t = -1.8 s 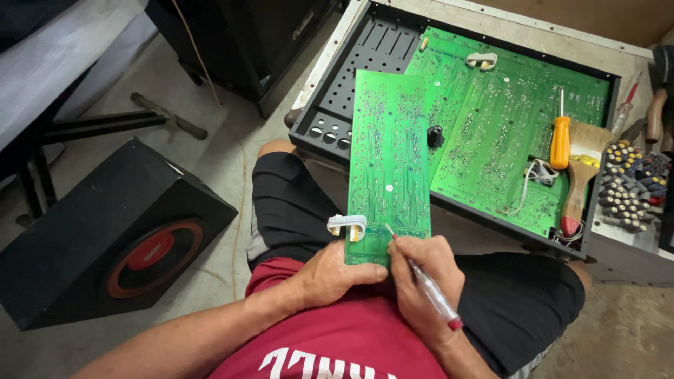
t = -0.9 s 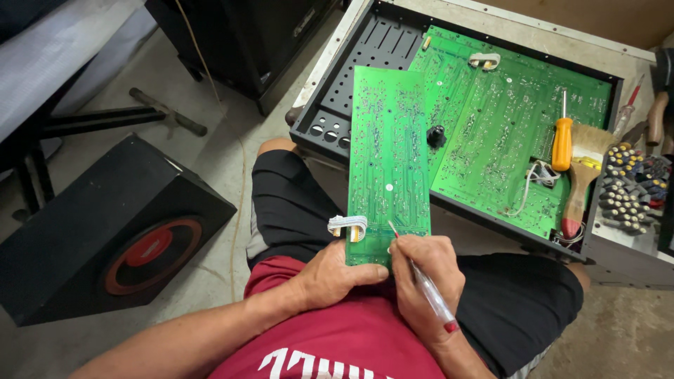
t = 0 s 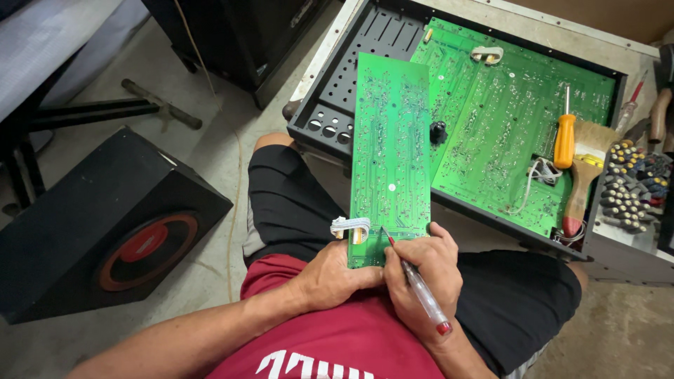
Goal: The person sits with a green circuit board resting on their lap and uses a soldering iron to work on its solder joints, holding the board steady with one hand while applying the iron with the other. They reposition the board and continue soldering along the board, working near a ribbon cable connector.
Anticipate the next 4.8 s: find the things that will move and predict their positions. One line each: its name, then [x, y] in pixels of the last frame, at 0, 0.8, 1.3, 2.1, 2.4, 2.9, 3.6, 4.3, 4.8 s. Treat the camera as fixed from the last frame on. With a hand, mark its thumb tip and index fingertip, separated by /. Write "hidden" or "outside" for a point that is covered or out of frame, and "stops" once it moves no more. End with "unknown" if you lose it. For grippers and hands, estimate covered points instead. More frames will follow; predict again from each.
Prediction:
narrow green circuit board with ribbon cable: [392, 160] [418, 159] [432, 158] [452, 172] [458, 174] [457, 176] [462, 181] [469, 187] [470, 188]
clear tester screwdriver with red cap: [416, 282] [464, 273] [481, 270] [498, 275] [488, 272] [490, 277] [489, 285] [502, 284] [501, 286]
left hand: [386, 275]/[393, 261] [412, 264]/[417, 249] [425, 258]/[430, 245] [449, 269]/[452, 257] [457, 265]/[459, 257] [455, 270]/[460, 254] [461, 273]/[464, 263] [467, 276]/[470, 265] [469, 280]/[472, 268]
right hand: [391, 250]/[397, 251] [432, 239]/[443, 239] [451, 238]/[462, 241] [467, 247]/[476, 249] [459, 249]/[467, 248] [462, 247]/[471, 246] [461, 257]/[469, 258] [473, 260]/[483, 260] [472, 262]/[481, 262]

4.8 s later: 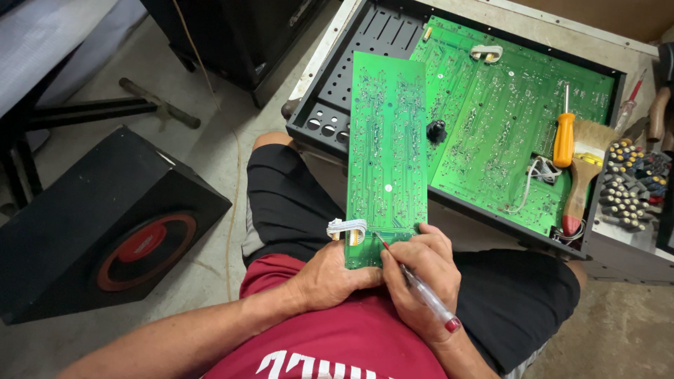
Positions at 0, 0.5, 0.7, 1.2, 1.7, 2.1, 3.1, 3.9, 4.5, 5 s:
narrow green circuit board with ribbon cable: [388, 160] [397, 161] [399, 162] [396, 165] [396, 171] [386, 162] [345, 153] [341, 154] [338, 148] [337, 157]
clear tester screwdriver with red cap: [416, 282] [427, 284] [428, 283] [433, 284] [445, 269] [409, 259] [349, 263] [322, 268] [324, 259] [350, 272]
left hand: [382, 275]/[391, 260] [391, 276]/[399, 259] [394, 274]/[401, 261] [390, 281]/[397, 265] [390, 266]/[396, 251] [381, 258]/[391, 240] [337, 257]/[349, 243] [328, 265]/[338, 256] [326, 259]/[336, 250] [332, 271]/[343, 254]
right hand: [385, 252]/[391, 252] [394, 252]/[402, 253] [395, 253]/[403, 253] [399, 249]/[406, 250] [423, 249]/[423, 238] [391, 239]/[398, 231] [339, 248]/[339, 241] [314, 251]/[312, 243] [315, 241]/[315, 234] [339, 255]/[341, 242]

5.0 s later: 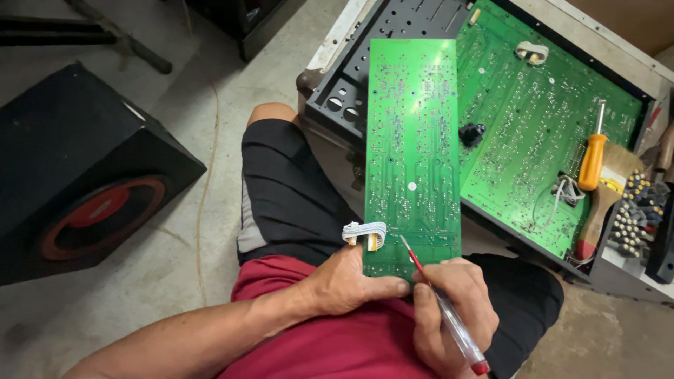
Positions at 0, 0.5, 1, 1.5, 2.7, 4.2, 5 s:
narrow green circuit board with ribbon cable: [413, 160] [409, 166] [415, 166] [417, 165] [412, 186] [404, 189] [400, 188]
clear tester screwdriver with red cap: [441, 303] [436, 319] [450, 332] [442, 329] [443, 346] [442, 331] [428, 340]
left hand: [402, 291]/[411, 270] [400, 300]/[412, 274] [406, 300]/[416, 277] [406, 295]/[415, 273] [404, 315]/[413, 289] [400, 317]/[406, 291] [396, 318]/[403, 296]
right hand: [422, 279]/[431, 267] [416, 300]/[423, 287] [422, 299]/[429, 297] [416, 296]/[422, 294] [417, 311]/[429, 307] [415, 309]/[424, 302] [403, 311]/[410, 307]

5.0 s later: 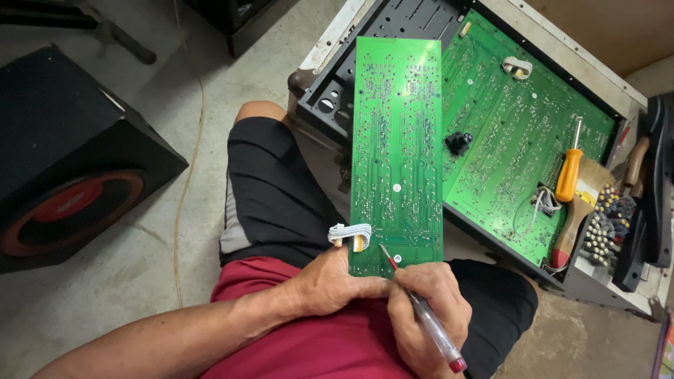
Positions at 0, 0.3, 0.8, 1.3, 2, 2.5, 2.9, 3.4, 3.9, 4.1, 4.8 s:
narrow green circuit board with ribbon cable: [397, 158] [395, 161] [395, 164] [386, 164] [404, 165] [411, 173] stops
clear tester screwdriver with red cap: [420, 307] [426, 313] [422, 322] [425, 313] [425, 337] [454, 331] [464, 322] [448, 326] [454, 322] [453, 320] [446, 325]
left hand: [387, 288]/[394, 268] [383, 293]/[390, 272] [384, 297]/[390, 278] [377, 291]/[376, 284] [376, 296]/[380, 285] [381, 307]/[395, 284] [386, 301]/[398, 282] [388, 298]/[402, 278] [387, 298]/[402, 274] [387, 296]/[401, 274] [384, 298]/[396, 282]
right hand: [395, 280]/[403, 274] [399, 284]/[409, 280] [397, 289]/[404, 287] [399, 283]/[411, 277] [399, 309]/[411, 306] [426, 299]/[433, 294] [432, 286]/[447, 279] [422, 290]/[435, 287] [427, 285]/[437, 284] [426, 282]/[438, 281] [423, 291]/[433, 287]

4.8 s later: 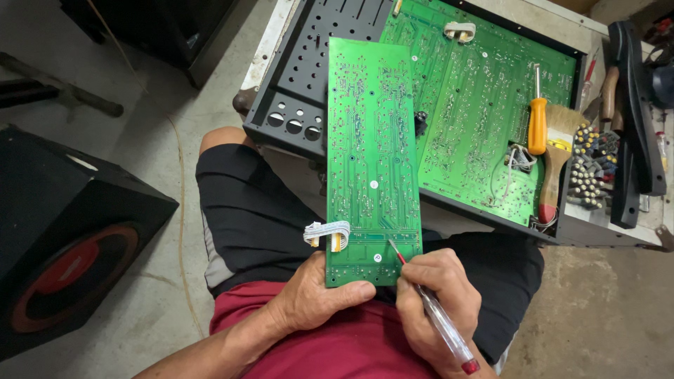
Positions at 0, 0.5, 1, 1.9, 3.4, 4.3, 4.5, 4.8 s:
narrow green circuit board with ribbon cable: [373, 161] [371, 155] [368, 156] [358, 147] [364, 149] [372, 149] stops
clear tester screwdriver with red cap: [431, 305] [425, 299] [418, 301] [422, 289] [420, 293] [448, 287] [429, 293] [428, 296]
left hand: [369, 291]/[380, 272] [367, 282]/[382, 261] [367, 293]/[380, 264] [353, 278]/[368, 253] [357, 279]/[369, 256] [377, 285]/[392, 258] [383, 269]/[394, 248] [382, 266]/[391, 252]
right hand: [404, 275]/[409, 271] [396, 267]/[405, 262] [392, 277]/[403, 263] [386, 254]/[397, 249] [390, 256]/[397, 249] [418, 257]/[423, 247] [404, 263]/[411, 254] [402, 263]/[412, 254]

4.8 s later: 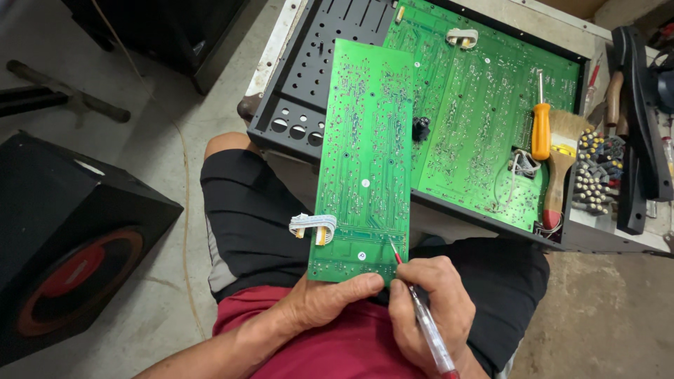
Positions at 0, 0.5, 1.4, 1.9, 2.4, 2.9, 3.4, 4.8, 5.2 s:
narrow green circuit board with ribbon cable: [366, 161] [367, 160] [368, 165] [372, 166] [374, 167] [379, 174] [401, 228] [339, 215] [337, 177]
clear tester screwdriver with red cap: [421, 312] [417, 309] [420, 303] [423, 314] [434, 305] [484, 275] [494, 285] [442, 313] [433, 298]
left hand: [376, 280]/[386, 265] [375, 280]/[385, 262] [377, 282]/[385, 267] [381, 284]/[392, 267] [382, 285]/[391, 264] [394, 302]/[401, 261] [420, 361]/[434, 297] [331, 321]/[347, 300] [327, 294]/[346, 275]
right hand: [396, 277]/[405, 269] [394, 273]/[401, 265] [398, 270]/[408, 260] [400, 281]/[407, 273] [410, 273]/[422, 264] [447, 250]/[449, 243] [456, 270]/[451, 263] [390, 306]/[391, 296] [382, 283]/[385, 272]

